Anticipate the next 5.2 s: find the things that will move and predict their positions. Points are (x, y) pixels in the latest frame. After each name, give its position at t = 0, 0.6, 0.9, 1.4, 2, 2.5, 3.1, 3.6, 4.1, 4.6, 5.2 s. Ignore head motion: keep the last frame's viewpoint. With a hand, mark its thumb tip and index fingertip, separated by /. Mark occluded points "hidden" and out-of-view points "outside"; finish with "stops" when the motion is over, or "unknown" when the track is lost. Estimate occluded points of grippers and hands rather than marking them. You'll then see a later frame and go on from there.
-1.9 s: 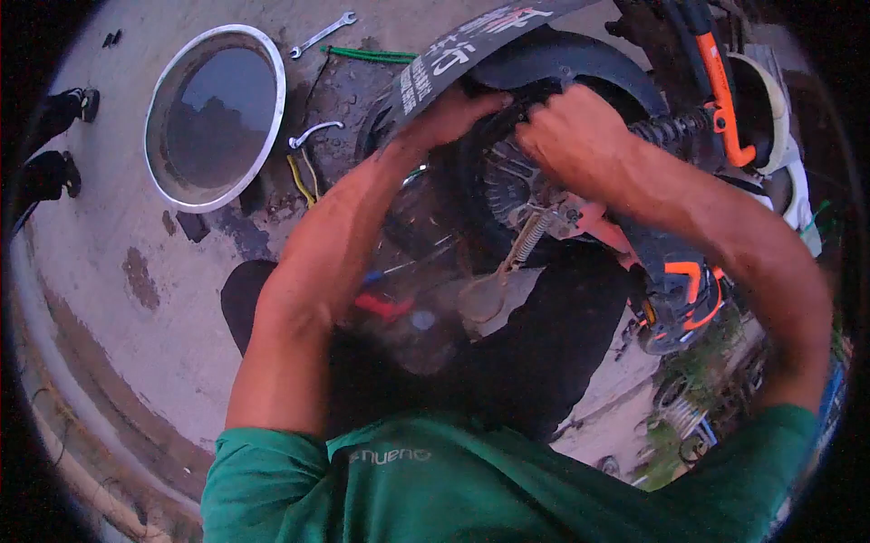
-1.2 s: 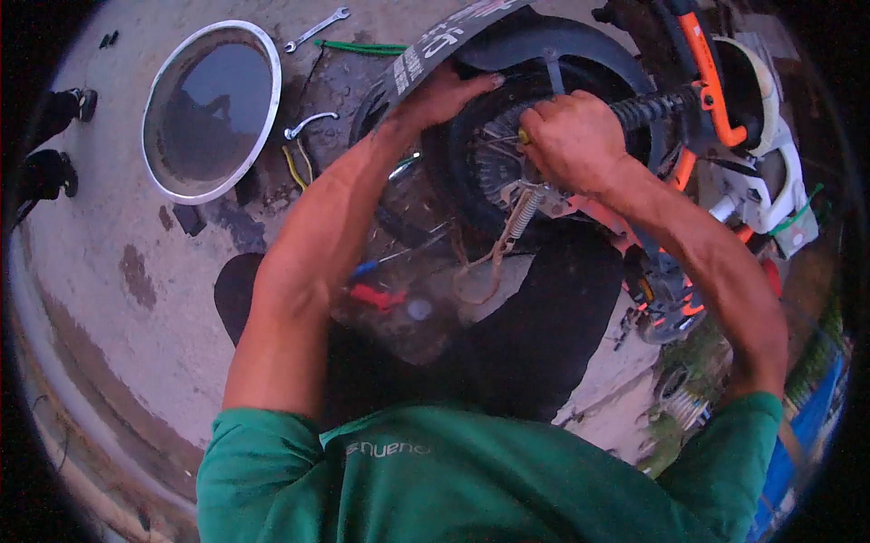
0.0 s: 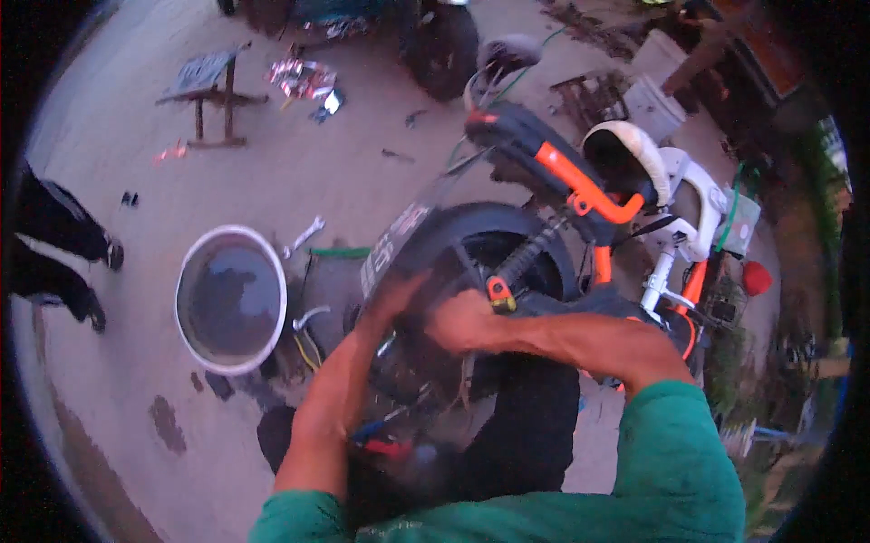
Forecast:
yellow and black screwdriver: (495, 304) (499, 310) (499, 306) (492, 309) (465, 313) (467, 331) (445, 337) (431, 368) (411, 371) (413, 360) (397, 402)
scooter rear wheel with black tire: (483, 301) (485, 313) (487, 315) (486, 315) (484, 313) (488, 316) (485, 312) (484, 313) (477, 314) (476, 312) (466, 316)
left hand: (430, 273)/(417, 249) (438, 272)/(421, 253) (431, 291)/(395, 285) (419, 297)/(397, 288) (416, 300)/(404, 291) (428, 302)/(405, 290) (428, 301)/(407, 284) (425, 301)/(410, 290) (422, 304)/(396, 296) (421, 301)/(396, 290) (423, 282)/(400, 270)
right hand: (434, 331)/(452, 330) (437, 330)/(453, 329) (441, 326)/(450, 325) (437, 332)/(443, 333) (424, 335)/(425, 330) (465, 340)/(455, 330) (446, 341)/(441, 334) (419, 388)/(439, 358) (382, 386)/(413, 362) (391, 387)/(409, 358) (391, 424)/(385, 404)

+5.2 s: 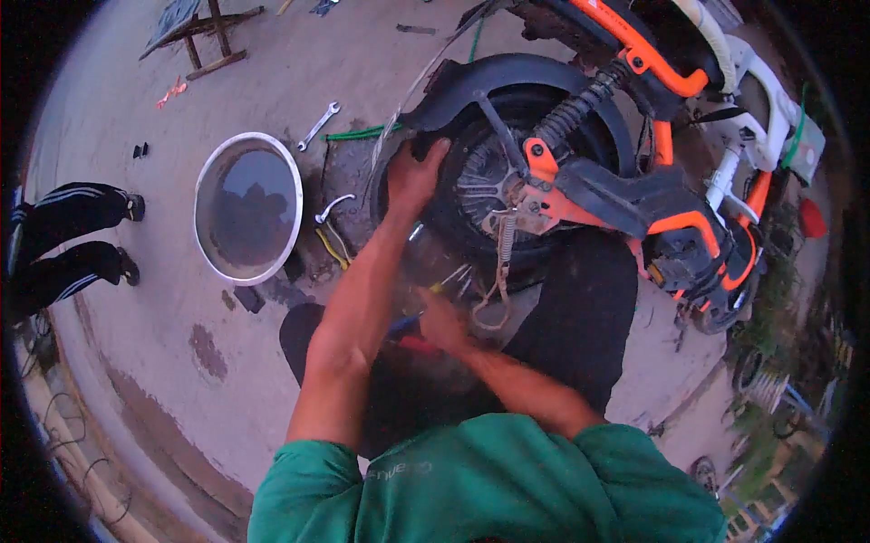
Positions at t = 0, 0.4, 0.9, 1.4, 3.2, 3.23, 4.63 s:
left hand: (448, 144)/(422, 135) (452, 141)/(420, 137) (444, 140)/(414, 133) (442, 132)/(426, 125) (493, 252)/(479, 247) (494, 253)/(480, 248) (446, 176)/(407, 168)
right hand: (428, 315)/(421, 292) (449, 347)/(448, 311) (619, 257)/(622, 247) (601, 239)/(595, 239) (548, 242)/(577, 221) (548, 240)/(576, 219) (571, 228)/(578, 214)

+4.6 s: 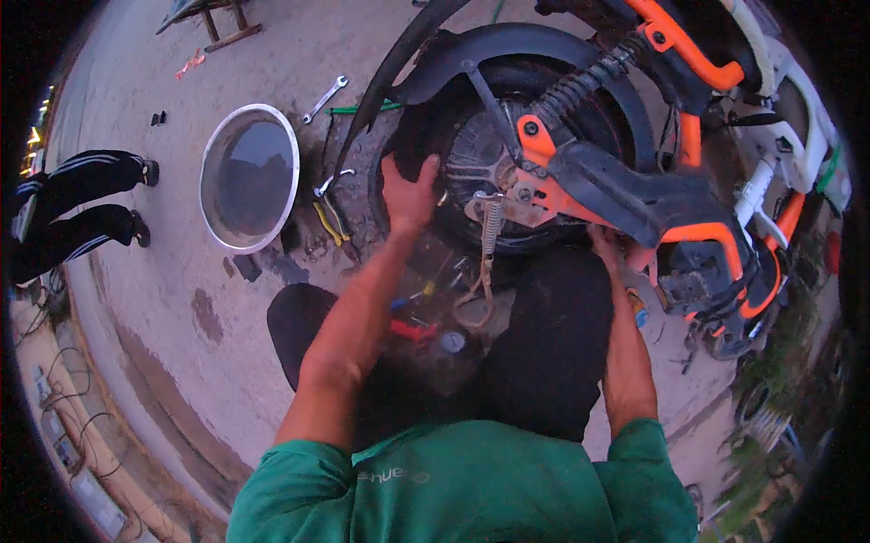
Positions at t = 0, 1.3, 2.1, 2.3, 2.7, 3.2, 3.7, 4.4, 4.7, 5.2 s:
left hand: (435, 159)/(398, 149) (419, 181)/(400, 179) (423, 141)/(407, 135) (421, 142)/(406, 136) (422, 179)/(411, 177) (448, 224)/(449, 228) (440, 180)/(408, 154) (459, 226)/(436, 214) (446, 154)/(415, 140) (450, 134)/(412, 111)
right hand: (581, 226)/(590, 211) (592, 206)/(606, 195) (594, 214)/(602, 198) (592, 211)/(600, 195) (590, 206)/(600, 199) (588, 214)/(579, 204) (582, 202)/(587, 193) (572, 220)/(570, 219) (573, 216)/(579, 210) (583, 223)/(595, 222)

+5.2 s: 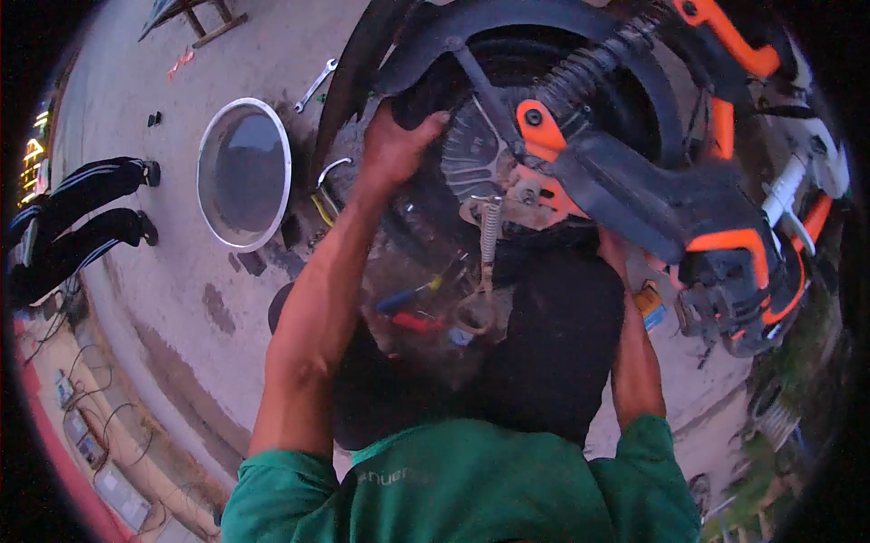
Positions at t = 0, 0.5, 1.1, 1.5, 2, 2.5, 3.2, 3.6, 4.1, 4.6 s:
yellow and black screwdriver: (436, 282) (436, 282) (436, 282) (436, 282) (436, 282) (436, 282) (414, 334) (527, 133) (504, 121) (489, 118)
left hand: (445, 117)/(403, 93) (450, 103)/(416, 91) (436, 94)/(417, 87) (437, 90)/(417, 82) (437, 78)/(428, 69) (446, 87)/(427, 78) (435, 90)/(424, 81) (451, 86)/(443, 73) (446, 89)/(438, 74) (442, 93)/(433, 79)
right hand: (600, 210)/(613, 207) (611, 213)/(620, 210) (618, 237)/(623, 236) (623, 261)/(625, 258) (638, 298)/(637, 292) (405, 353)/(414, 344) (423, 362)/(432, 337) (525, 146)/(545, 125) (497, 137)/(519, 112) (488, 132)/(508, 106)

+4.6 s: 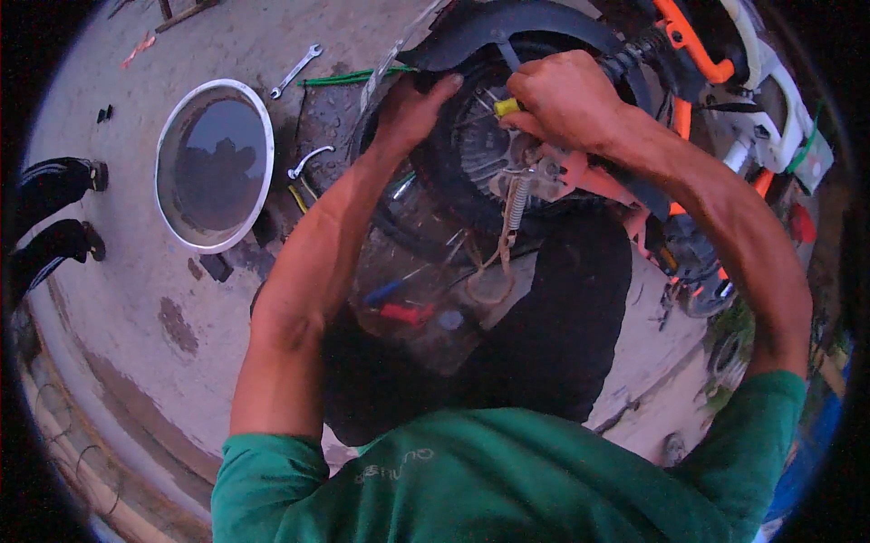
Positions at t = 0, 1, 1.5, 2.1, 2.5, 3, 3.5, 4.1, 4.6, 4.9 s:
yellow and black screwdriver: (506, 107) (577, 126) (580, 127) (555, 126) (515, 131) (506, 141) (565, 208) (596, 243) (575, 213) (579, 221)
left hand: (459, 81)/(442, 68) (469, 79)/(449, 69) (464, 84)/(444, 72) (459, 85)/(437, 74) (461, 82)/(438, 74) (459, 86)/(439, 76) (457, 86)/(438, 70) (465, 75)/(441, 58) (454, 72)/(430, 57) (458, 71)/(432, 53)
right hand: (514, 118)/(532, 98) (482, 133)/(490, 131) (472, 137)/(502, 137) (467, 144)/(479, 144) (534, 147)/(530, 123) (533, 155)/(528, 142) (589, 230)/(585, 201) (612, 256)/(617, 239) (614, 200)/(613, 196) (616, 196)/(613, 196)

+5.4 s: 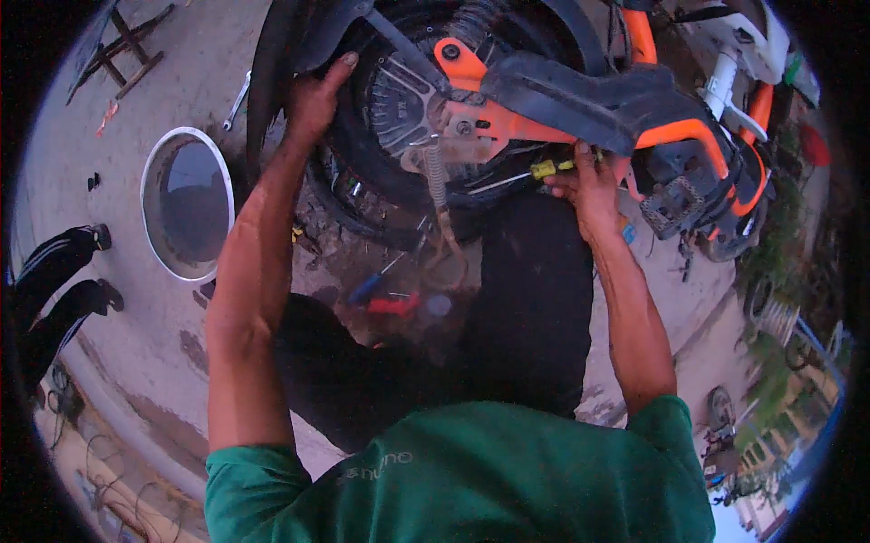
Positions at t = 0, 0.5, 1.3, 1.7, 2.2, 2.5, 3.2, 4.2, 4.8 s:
yellow and black screwdriver: (542, 170) (552, 169) (524, 165) (521, 163) (512, 166) (506, 167) (504, 174) (500, 201) (479, 235)
left hand: (353, 60)/(333, 47) (343, 54)/(329, 50) (351, 42)/(336, 24) (345, 42)/(328, 32) (357, 36)/(336, 24) (362, 32)/(348, 17) (345, 41)/(333, 35) (363, 43)/(345, 33) (369, 54)/(342, 40)
right hand: (583, 143)/(578, 143) (582, 156)/(584, 146) (544, 146)/(540, 146) (543, 143)/(538, 146) (525, 147)/(521, 154) (520, 151)/(518, 155) (514, 159)/(517, 152) (515, 219)/(523, 215) (472, 266)/(490, 248)

